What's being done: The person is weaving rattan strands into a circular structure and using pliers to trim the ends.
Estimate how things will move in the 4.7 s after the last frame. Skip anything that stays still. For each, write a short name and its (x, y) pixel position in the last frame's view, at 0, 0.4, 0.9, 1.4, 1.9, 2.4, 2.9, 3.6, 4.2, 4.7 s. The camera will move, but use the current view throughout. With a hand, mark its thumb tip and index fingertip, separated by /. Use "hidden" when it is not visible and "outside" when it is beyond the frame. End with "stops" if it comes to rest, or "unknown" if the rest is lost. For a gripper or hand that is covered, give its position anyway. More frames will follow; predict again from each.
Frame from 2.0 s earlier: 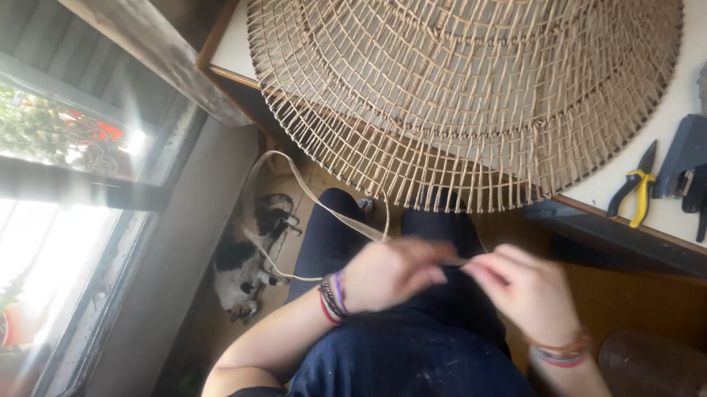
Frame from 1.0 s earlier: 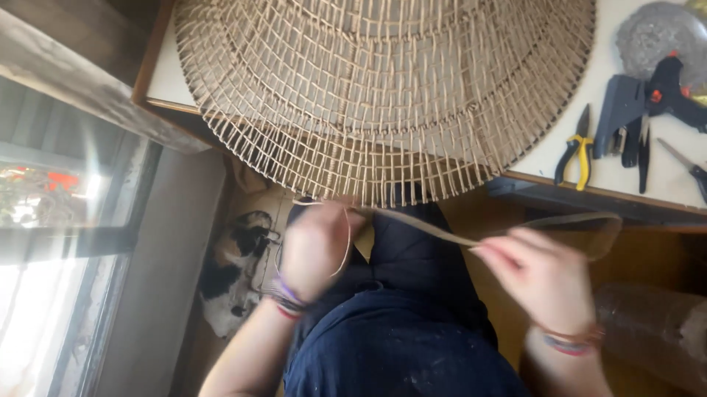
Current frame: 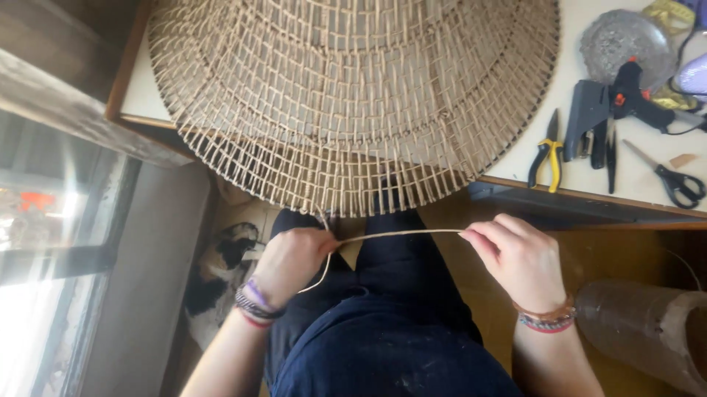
round woven rattan shade: (353, 79) (353, 79) (353, 79) (353, 79) (353, 79) (329, 117) (322, 121) (339, 115) (349, 114) (342, 108)
long thin rattan strand: (398, 233) (420, 233) (304, 241) (250, 290) (303, 264) (297, 272) (292, 276) (250, 261) (264, 257) (268, 248)
yellow and black needle-nose pliers: (549, 148) (549, 148) (550, 156) (535, 157) (354, 243) (334, 244) (359, 248) (375, 254) (383, 248) (399, 249)
left hand: (335, 244)/(329, 251) (394, 244)/(400, 226) (393, 221)/(399, 221) (333, 224)/(343, 229) (302, 212)/(299, 213) (309, 215)/(305, 215) (306, 215)/(305, 210) (331, 214)/(323, 219) (342, 220)/(333, 193) (365, 226)/(361, 222)
right hand: (466, 235)/(472, 233) (452, 232)/(459, 236) (522, 187)/(560, 171) (528, 179)/(539, 174) (379, 279)/(364, 279) (361, 277)/(339, 271) (375, 278)/(380, 264) (396, 284)/(379, 278) (399, 271)/(406, 254) (413, 277)/(410, 272)

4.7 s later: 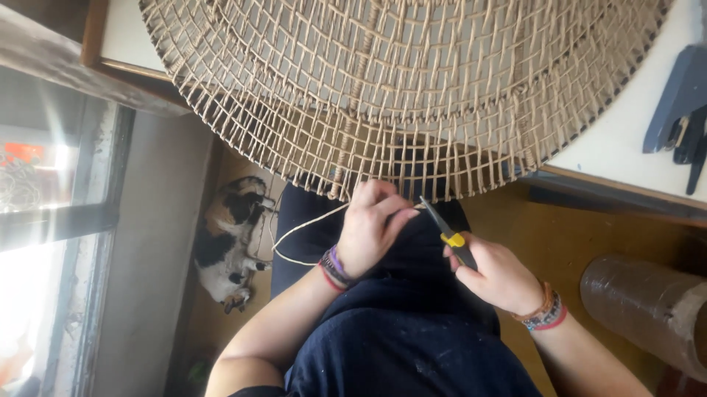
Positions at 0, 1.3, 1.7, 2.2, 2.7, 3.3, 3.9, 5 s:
long thin rattan strand: (300, 227) (300, 220) (260, 193) (264, 190) (255, 196) (271, 199) (261, 195) (255, 192)
yellow and black needle-nose pliers: (454, 240) (469, 238) (416, 224) (453, 242) (396, 243) (446, 247) (423, 233) (469, 245)
left hand: (419, 213)/(412, 207) (336, 202)/(359, 199) (321, 199)/(313, 180) (334, 232)/(310, 209) (359, 201)/(350, 206) (379, 213)/(370, 208) (391, 204)/(376, 204) (390, 231)/(389, 227)
right hand: (458, 267)/(454, 262) (477, 258)/(489, 238) (431, 241)/(437, 221) (467, 248)/(466, 233) (415, 272)/(394, 265) (458, 267)/(461, 245) (445, 256)/(421, 259) (477, 261)/(473, 246)

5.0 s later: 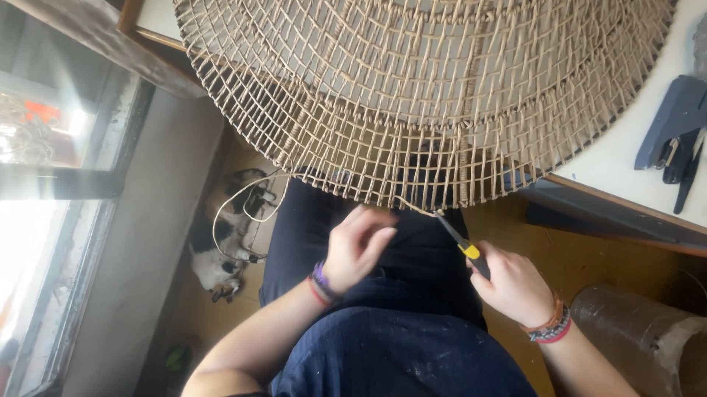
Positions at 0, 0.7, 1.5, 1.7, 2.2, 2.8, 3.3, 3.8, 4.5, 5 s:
round woven rattan shade: (423, 75) (422, 74) (413, 69) (408, 65) (399, 57) (416, 69) (424, 71) stops
long thin rattan strand: (265, 180) (262, 181) (486, 200) (498, 208) (488, 216) (486, 206) (489, 213) (488, 212) (434, 204) (426, 204)
yellow and black needle-nose pliers: (471, 251) (436, 235) (561, 243) (589, 241) (623, 152) (630, 150) stops
left hand: (395, 229)/(394, 225) (400, 205)/(393, 207) (353, 194)/(355, 190) (353, 195)/(357, 194) stops
right hand: (477, 270)/(474, 255) (457, 266)/(429, 261) (570, 263)/(576, 268) (576, 262)/(578, 256) (593, 166)/(641, 170) (523, 214)/(537, 224) (536, 226)/(550, 233) (542, 226)/(560, 237) (454, 218)/(472, 207) (437, 218)/(452, 206)

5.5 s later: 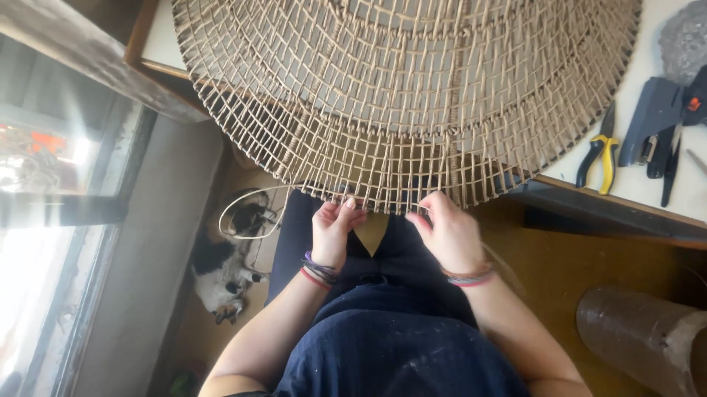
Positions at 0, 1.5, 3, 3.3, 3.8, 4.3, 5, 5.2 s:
long thin rattan strand: (403, 204) (404, 202) (464, 209) (394, 201) (397, 203) (448, 211) (429, 212) (405, 207)
left hand: (350, 203)/(352, 200) (349, 197)/(349, 199) (345, 203)/(346, 200) (347, 202)/(348, 200) (347, 202)/(347, 203) (345, 200)/(344, 201) (345, 205)/(340, 205) (292, 197)/(267, 188)
right hand: (412, 215)/(427, 207) (426, 212)/(441, 214) (520, 218)/(536, 233) (414, 206)/(427, 212) (425, 209)/(437, 216) (470, 215)/(485, 222) (454, 213)/(464, 219) (420, 213)/(437, 217)

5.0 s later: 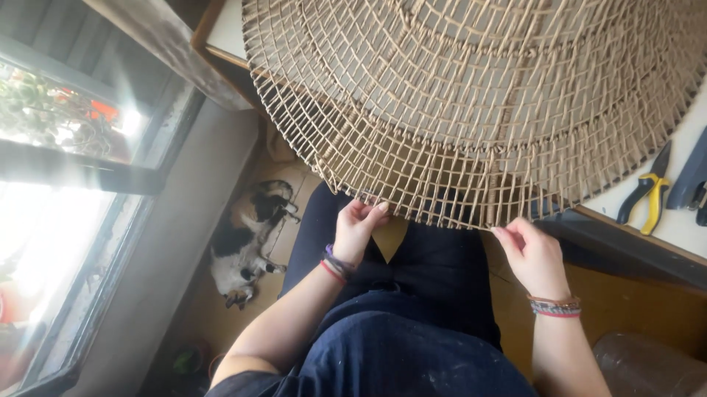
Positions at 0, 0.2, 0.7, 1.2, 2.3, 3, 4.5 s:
long thin rattan strand: (470, 226) (446, 217) (468, 222) (444, 217) (458, 218) stops
left hand: (385, 206)/(379, 205) (340, 189)/(317, 176) (319, 191)/(320, 144) (379, 198)/(381, 193) (340, 155)/(334, 146) (316, 151)/(332, 150) (365, 180)/(386, 174)
right hand: (495, 231)/(504, 239) (462, 226)/(477, 233) (489, 222)/(511, 248) (453, 229)/(463, 226) (473, 215)/(504, 241) stops

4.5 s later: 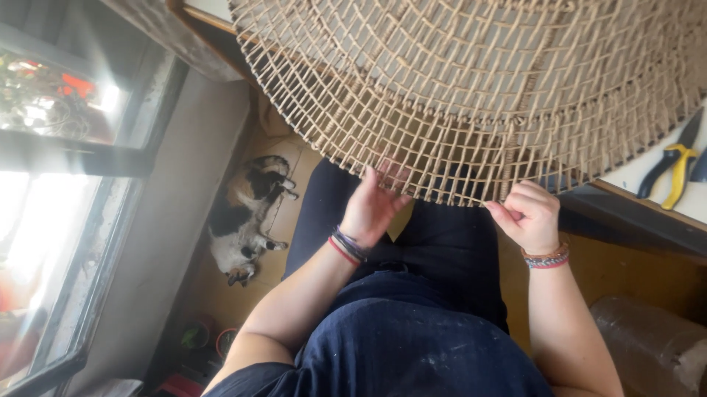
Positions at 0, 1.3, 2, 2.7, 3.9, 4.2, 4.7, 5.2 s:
round woven rattan shade: (475, 73) (475, 74) (512, 46) stops
long thin rattan strand: (466, 200) (498, 232) (553, 248) (437, 263) (372, 219) (358, 210) (486, 240) (528, 231)
left hand: (366, 166)/(388, 158) (340, 172)/(355, 179) (446, 249)/(453, 205) (394, 259)/(401, 202) (473, 290)/(472, 262) (460, 266)/(480, 224) (412, 231)/(430, 228) (367, 181)/(355, 182)
right hand: (485, 199)/(519, 221) (535, 231)/(534, 221) (461, 247)/(466, 242) (471, 273)/(475, 272) (483, 270)/(485, 263) (494, 267)/(497, 259) (533, 273)/(538, 264) (576, 264)/(581, 261)

